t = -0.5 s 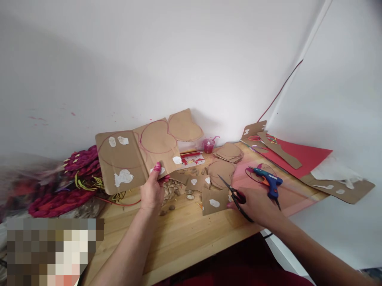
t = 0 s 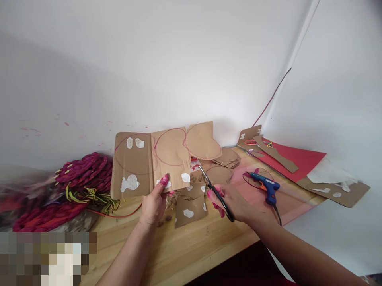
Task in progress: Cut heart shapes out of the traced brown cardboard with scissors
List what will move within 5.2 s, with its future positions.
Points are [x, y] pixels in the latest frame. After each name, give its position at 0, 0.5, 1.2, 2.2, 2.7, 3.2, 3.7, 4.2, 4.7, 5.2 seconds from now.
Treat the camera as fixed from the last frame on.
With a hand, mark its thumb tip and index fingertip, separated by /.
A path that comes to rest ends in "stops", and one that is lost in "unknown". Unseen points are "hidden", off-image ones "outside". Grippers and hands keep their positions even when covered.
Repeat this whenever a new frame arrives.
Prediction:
black-handled scissors: [214, 191] [212, 179] [213, 178] [212, 179] [213, 179] [213, 180] [214, 181] [214, 181] [215, 185] [213, 184]
brown cardboard sheet with traced hearts: [161, 159] [164, 161] [170, 162] [170, 164] [171, 165] stops
heart-shaped cardboard piece: [203, 141] [208, 143] [216, 147] [216, 148] [217, 150] [218, 152] [220, 155] stops
left hand: [167, 177]/[165, 177] [174, 187]/[169, 181] [180, 184]/[176, 187] [181, 186]/[178, 188] unknown
right hand: [203, 195]/[216, 201] [201, 182]/[215, 192] [203, 176]/[210, 190] [202, 176]/[210, 190] [202, 178]/[211, 192] [204, 178]/[211, 193] [205, 176]/[212, 196] [205, 179]/[214, 196] [204, 182]/[213, 197] [204, 183]/[212, 196]

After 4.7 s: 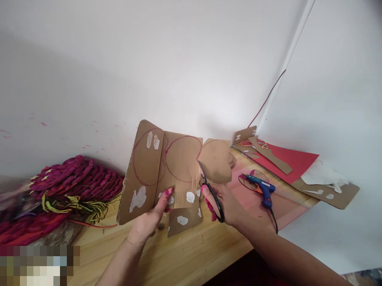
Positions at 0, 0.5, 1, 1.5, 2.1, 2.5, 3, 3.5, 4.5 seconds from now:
black-handled scissors: [210, 190] [209, 190] [206, 187] [205, 188] [191, 201] [209, 205] [221, 183] [231, 181] hidden
brown cardboard sheet with traced hearts: [169, 170] [167, 169] [165, 168] [165, 168] [151, 173] [137, 161] [163, 167] [186, 181] [197, 184]
heart-shaped cardboard piece: [215, 160] [217, 159] [215, 158] [215, 160] [211, 174] stops
left hand: [172, 197]/[165, 192] [168, 187]/[168, 188] [167, 188]/[167, 191] [165, 187]/[163, 186] [152, 186]/[145, 183] [147, 177]/[144, 172] [167, 184]/[165, 182] [169, 185]/[169, 186] [169, 178]/[166, 188]
right hand: [198, 187]/[208, 203] [199, 188]/[207, 202] [195, 185]/[204, 200] [194, 186]/[205, 202] [183, 195]/[189, 215] [195, 206]/[203, 217] [210, 181]/[212, 191] [216, 188]/[227, 191] unknown

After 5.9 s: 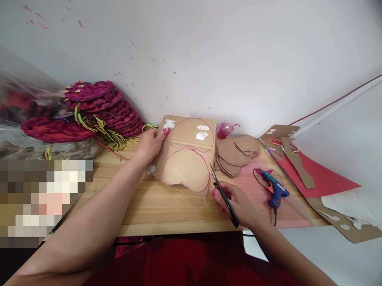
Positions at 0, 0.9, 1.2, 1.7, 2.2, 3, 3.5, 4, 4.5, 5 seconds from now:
black-handled scissors: [221, 192] [223, 191] [225, 191] [222, 194] [241, 206] [227, 196] [225, 199] [220, 191] [219, 184] [217, 182]
brown cardboard sheet with traced hearts: [185, 153] [187, 154] [190, 159] [188, 160] [184, 165] [182, 168] [181, 170] [179, 165] [179, 159] [180, 160]
left hand: [169, 128]/[160, 141] [171, 129]/[160, 141] [176, 132]/[164, 141] [175, 132]/[163, 141] [175, 133]/[163, 141] [177, 137]/[164, 143] [179, 139]/[164, 144] [175, 136]/[162, 142] [169, 132]/[158, 139] [170, 131]/[158, 139]
right hand: [209, 192]/[222, 201] [211, 191]/[225, 201] [212, 193]/[226, 205] [209, 194]/[226, 204] [227, 214]/[244, 220] [214, 200]/[236, 202] [212, 207]/[235, 204] [211, 199]/[232, 195] [210, 192]/[225, 190] [204, 187]/[221, 189]

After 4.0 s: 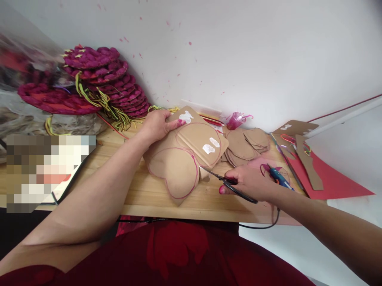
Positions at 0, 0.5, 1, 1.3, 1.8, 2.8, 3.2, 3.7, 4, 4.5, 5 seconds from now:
black-handled scissors: [227, 183] [226, 176] [225, 173] [223, 170] [223, 170] [224, 173] [224, 174] [223, 176] [222, 176] [243, 161] hidden
brown cardboard sheet with traced hearts: [185, 153] [185, 146] [187, 147] [188, 147] [190, 148] [192, 150] [193, 153] [193, 154] [194, 155] [196, 114] [205, 116]
left hand: [184, 121]/[169, 126] [178, 116]/[165, 122] [179, 115]/[165, 122] [178, 114]/[165, 123] [179, 115]/[166, 123] [183, 118]/[171, 126] [186, 120]/[177, 126] [187, 122]/[177, 126] [188, 124]/[177, 129] [170, 97]/[167, 106] [191, 117]/[187, 108]
right hand: [216, 189]/[238, 188] [216, 182]/[231, 183] [211, 177]/[228, 181] [209, 173]/[225, 182] [210, 173]/[227, 180] unknown

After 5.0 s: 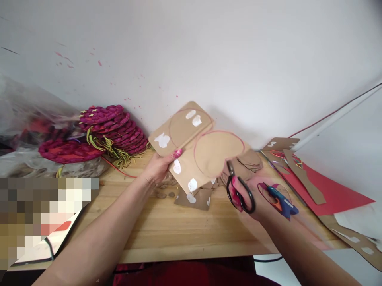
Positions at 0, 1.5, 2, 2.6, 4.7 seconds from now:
left hand: [183, 152]/[179, 142] [185, 155]/[180, 141] [190, 159]/[185, 149] [191, 157]/[188, 154] [198, 165]/[194, 155]

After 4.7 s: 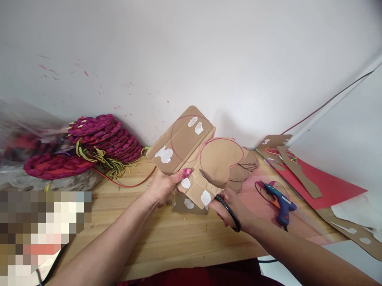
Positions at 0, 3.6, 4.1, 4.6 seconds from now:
black-handled scissors: [221, 201] hidden hidden [248, 216]
brown cardboard sheet with traced hearts: [195, 156] [209, 161] [204, 169] [203, 166]
left hand: [192, 170]/[189, 159] [180, 163]/[186, 166] [189, 177]/[185, 167] [179, 161]/[181, 158]

